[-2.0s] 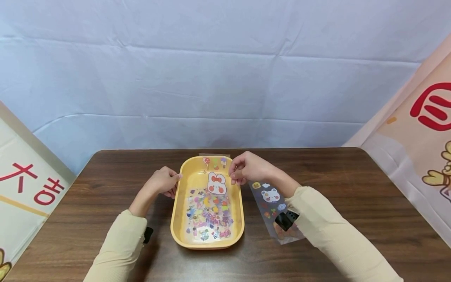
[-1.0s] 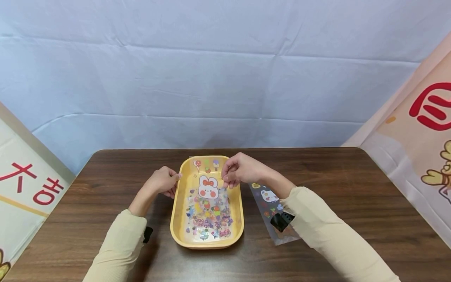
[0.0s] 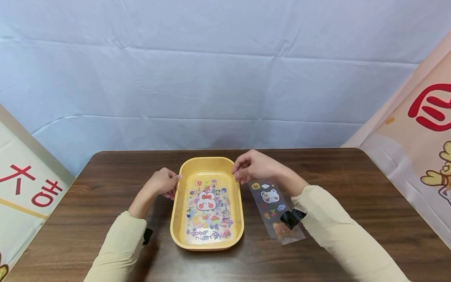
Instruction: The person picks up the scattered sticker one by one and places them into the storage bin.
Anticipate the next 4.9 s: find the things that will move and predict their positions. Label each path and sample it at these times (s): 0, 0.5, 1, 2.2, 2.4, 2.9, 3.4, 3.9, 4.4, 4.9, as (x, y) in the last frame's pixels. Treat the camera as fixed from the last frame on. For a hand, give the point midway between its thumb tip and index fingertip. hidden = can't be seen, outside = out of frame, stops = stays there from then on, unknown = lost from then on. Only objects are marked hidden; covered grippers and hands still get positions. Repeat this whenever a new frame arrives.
right hand: (239, 176) (253, 173) (266, 174) (278, 184) (279, 186) (280, 188) stops

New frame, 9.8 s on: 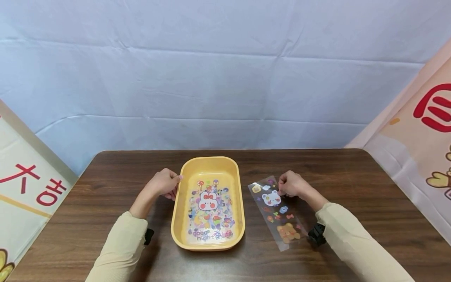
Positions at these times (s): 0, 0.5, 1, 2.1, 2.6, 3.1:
bear sticker sheet: (278, 213) (277, 212) (277, 211) (276, 207) (277, 201) (276, 195)
right hand: (285, 191) (285, 191) (287, 191) (291, 187) (294, 181) (296, 175)

